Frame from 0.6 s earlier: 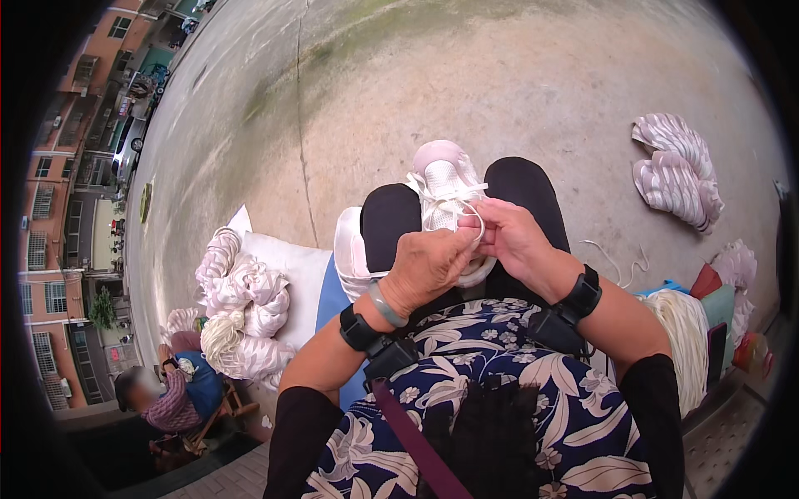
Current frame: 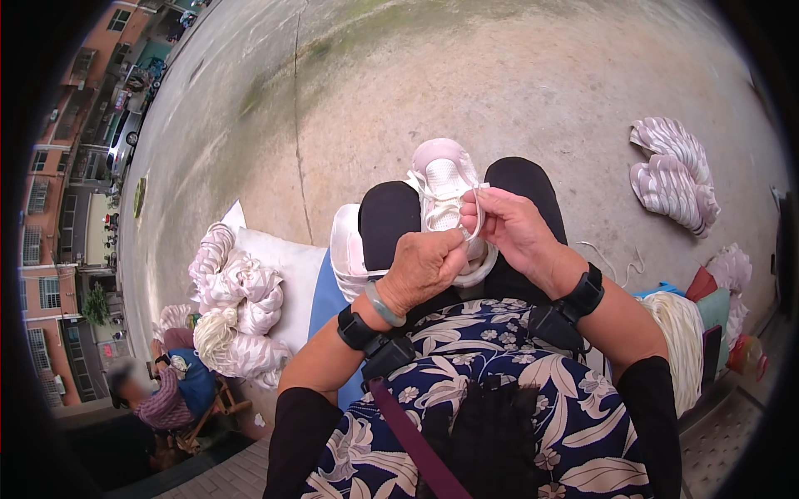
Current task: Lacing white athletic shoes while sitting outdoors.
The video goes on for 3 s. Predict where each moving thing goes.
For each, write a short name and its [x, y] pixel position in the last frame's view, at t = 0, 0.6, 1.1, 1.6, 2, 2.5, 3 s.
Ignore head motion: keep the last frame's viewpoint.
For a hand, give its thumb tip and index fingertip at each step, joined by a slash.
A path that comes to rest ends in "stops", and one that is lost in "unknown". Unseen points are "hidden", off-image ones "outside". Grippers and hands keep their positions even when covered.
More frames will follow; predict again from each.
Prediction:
white and pink shoe upper: [449, 206] [456, 217] [462, 216] [442, 223] [453, 217] stops
white shoelace: [478, 215] [442, 221] [354, 231] [618, 152] [509, 233] [489, 221] [495, 219]
left hand: [461, 246]/[455, 253] [445, 167]/[453, 157] [455, 159]/[463, 155] [517, 264]/[508, 264] [510, 272]/[497, 285] [515, 269]/[505, 281] [515, 269]/[505, 282]
right hand: [482, 192]/[466, 196] [479, 176]/[459, 197] unknown

